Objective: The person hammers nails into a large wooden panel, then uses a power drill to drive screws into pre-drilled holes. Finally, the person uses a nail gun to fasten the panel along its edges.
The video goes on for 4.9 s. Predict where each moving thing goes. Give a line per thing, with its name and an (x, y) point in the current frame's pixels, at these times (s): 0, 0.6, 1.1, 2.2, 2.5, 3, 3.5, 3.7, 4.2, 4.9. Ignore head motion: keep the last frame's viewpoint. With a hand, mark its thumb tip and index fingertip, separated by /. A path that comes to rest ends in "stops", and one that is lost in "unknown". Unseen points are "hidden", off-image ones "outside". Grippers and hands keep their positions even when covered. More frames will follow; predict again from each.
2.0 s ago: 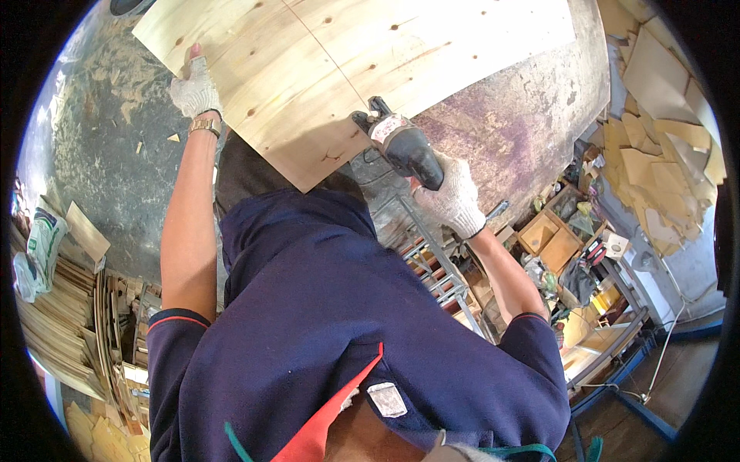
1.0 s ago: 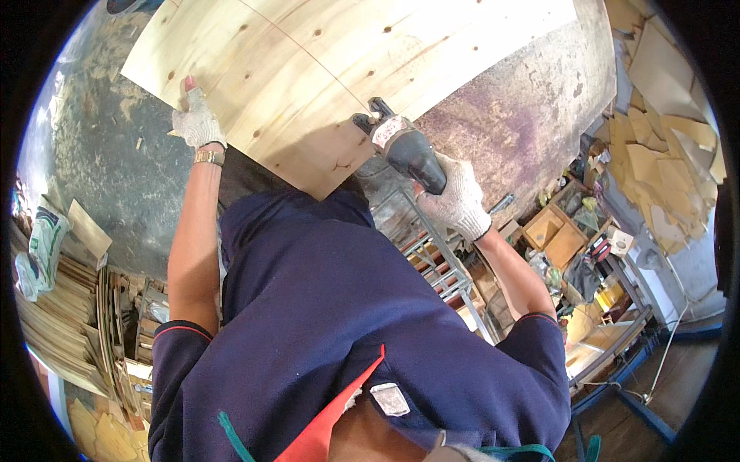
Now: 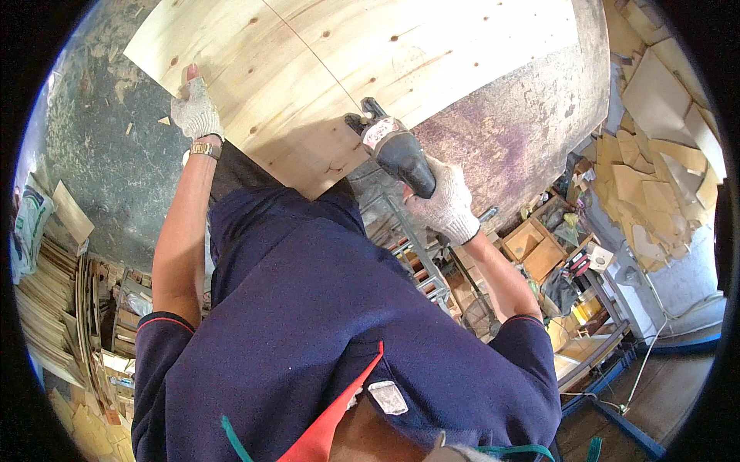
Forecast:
black corded jigsaw: (394, 148) (391, 144) (389, 140) (382, 132) stops
left hand: (195, 64)/(196, 79) (197, 65)/(200, 84) (195, 64)/(201, 89) (196, 66)/(199, 85) (196, 68)/(199, 86) (193, 47)/(140, 50) (296, 226)/(291, 221) (259, 202)/(250, 193) outside (196, 12)/(183, 21)
right hand: (411, 187)/(414, 168) (406, 185)/(412, 168) (405, 178)/(409, 162) (399, 174)/(403, 156) (397, 174)/(403, 154) (395, 176)/(404, 153) (393, 178)/(399, 152) (390, 182)/(399, 152) (392, 178)/(400, 152) (400, 177)/(406, 151)

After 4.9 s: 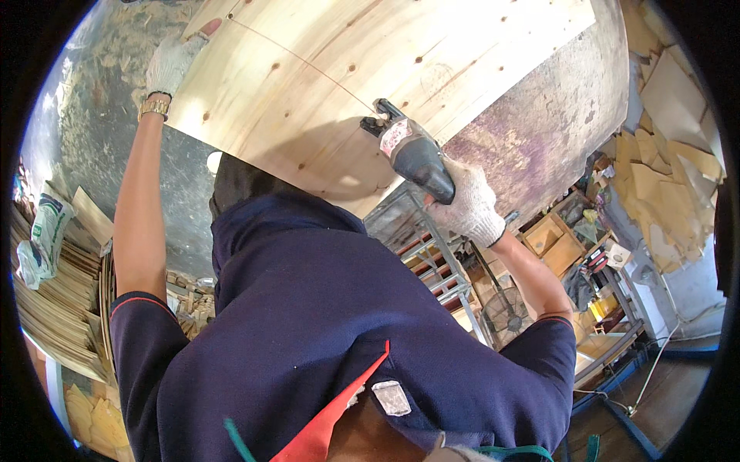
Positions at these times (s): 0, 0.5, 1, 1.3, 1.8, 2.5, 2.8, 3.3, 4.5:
black corded jigsaw: (410, 150) (408, 148) (407, 146) (406, 144) (403, 141) (397, 137) (396, 135) (391, 131) (383, 127)
right hand: (430, 198)/(435, 171) (428, 196)/(434, 171) (426, 192)/(433, 170) (424, 189)/(431, 166) (423, 187)/(429, 166) (419, 180)/(424, 163) (417, 183)/(425, 158) (415, 174)/(418, 157) (405, 178)/(413, 145)

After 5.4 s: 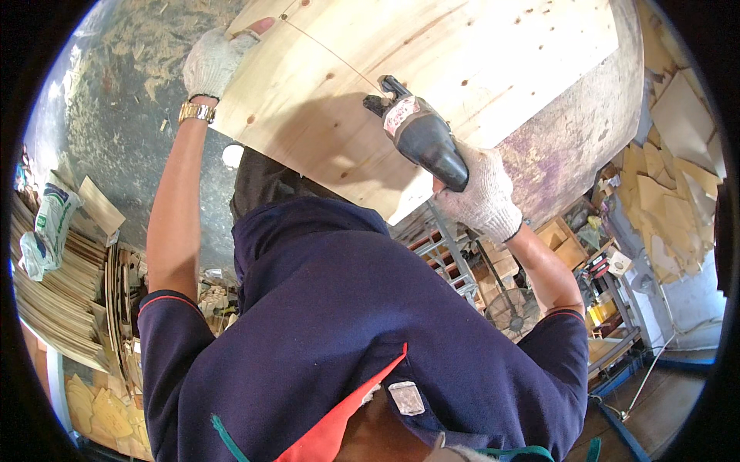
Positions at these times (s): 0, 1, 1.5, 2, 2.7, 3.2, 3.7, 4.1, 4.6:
black corded jigsaw: (419, 132) (411, 122) (407, 118) (403, 115) (396, 110) (392, 106) (386, 100) (381, 95) (374, 91)
large plywood sheet: (423, 79) (425, 77) (424, 76) (425, 68) (425, 66) (426, 65) (426, 60) (426, 56) (425, 53)
left hand: (268, 29)/(237, 40) (267, 36)/(239, 38) (270, 37)/(239, 39) (274, 35)/(244, 43) (276, 35)/(245, 47) (267, 31)/(237, 52) (272, 31)/(240, 55) stops
right hand: (439, 184)/(446, 154) (441, 167)/(441, 155) (437, 163)/(437, 151) (432, 164)/(432, 148) (427, 159)/(428, 145) (426, 156)/(425, 143) (419, 149)/(419, 131) (407, 151)/(415, 120) (407, 139)/(407, 123)

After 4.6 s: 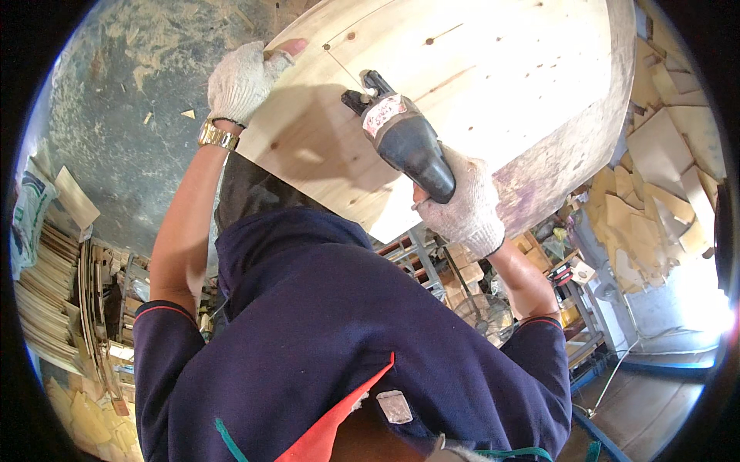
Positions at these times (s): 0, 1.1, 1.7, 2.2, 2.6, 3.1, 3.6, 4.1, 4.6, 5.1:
black corded jigsaw: (400, 134) (392, 127) (389, 121) (384, 116) (380, 110) (375, 104) (369, 98) (366, 93) (361, 86) (451, 194)
large plywood sheet: (443, 97) (443, 94) (447, 86) (448, 85) (449, 85) (452, 85) (452, 83) (452, 81) (452, 81) (441, 68)
left hand: (303, 51)/(256, 69) (306, 54)/(268, 73) (305, 58)/(284, 66) (299, 62)/(294, 64) (305, 59)/(277, 68) (289, 60)/(277, 60) (292, 56)/(277, 60) (294, 56)/(275, 65) (299, 50)/(280, 64) (277, 33)/(264, 43)
right hand: (425, 183)/(426, 168) (412, 186)/(419, 160) (414, 173)/(416, 153) (407, 170)/(411, 146) (403, 165)/(407, 141) (403, 160)/(401, 141) (394, 152)/(397, 131) (388, 151)/(395, 129) (389, 136)/(392, 115) (351, 117)/(376, 84)

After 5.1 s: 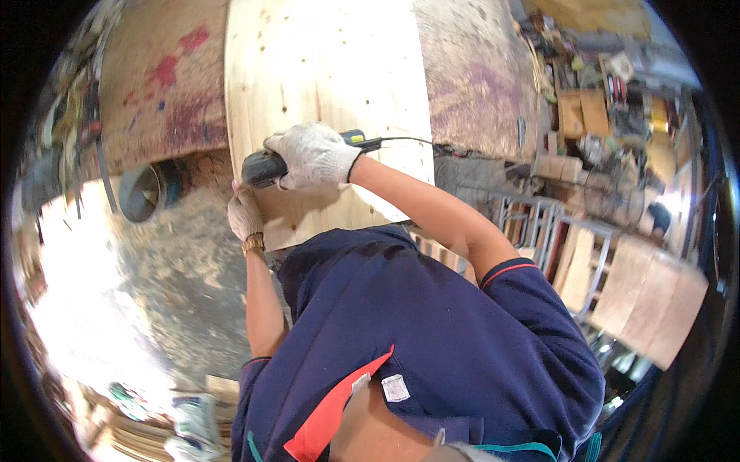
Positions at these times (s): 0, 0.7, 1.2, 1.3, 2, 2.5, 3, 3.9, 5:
black corded jigsaw: (298, 159) (454, 140) (454, 140) (454, 140) (454, 140) (454, 140) (454, 140) (454, 146) (457, 150)
large plywood sheet: (326, 98) (324, 86) (355, 80) (359, 79) (345, 66) (336, 68) (376, 78) (378, 88) (389, 91)
left hand: (240, 186)/(244, 196) (242, 193)/(232, 192) (343, 183)/(357, 189) (348, 178)/(361, 188) (314, 124)/(311, 133) (326, 134)/(331, 144) (325, 130)/(287, 151) (330, 113)/(300, 110) (329, 112)/(299, 110)
right hand: (287, 181)/(281, 156) (405, 219)/(406, 220) (413, 202)/(410, 214) (412, 201)/(407, 215) (422, 196)/(417, 213) (435, 175)/(436, 188) (462, 173)/(468, 162) (473, 128)/(456, 126) (475, 132)/(452, 128)

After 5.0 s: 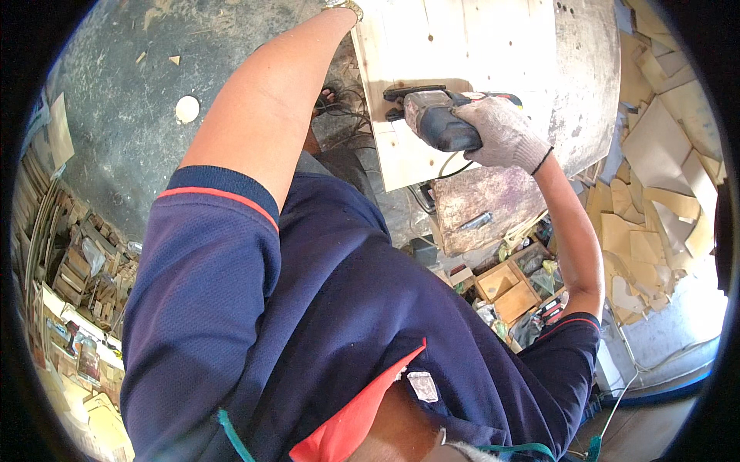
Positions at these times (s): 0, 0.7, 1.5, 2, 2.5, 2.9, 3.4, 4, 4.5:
black corded jigsaw: (444, 119) (435, 122) (431, 125) (426, 125) (425, 126) (423, 126) (421, 122) (420, 119) (430, 144)
large plywood sheet: (457, 40) (457, 46) (457, 50) (455, 49) (453, 49) (452, 50) (449, 51) (444, 53) (434, 56)
left hand: outside outside outside outside outside outside outside outside outside/(332, 15)
right hand: (469, 152)/(456, 121) (455, 157)/(453, 128) (447, 162)/(447, 142) (437, 168)/(442, 154) (435, 168)/(438, 155) (425, 170)/(431, 160) (419, 168)/(425, 157) (412, 164)/(422, 152) (427, 181)/(434, 170)

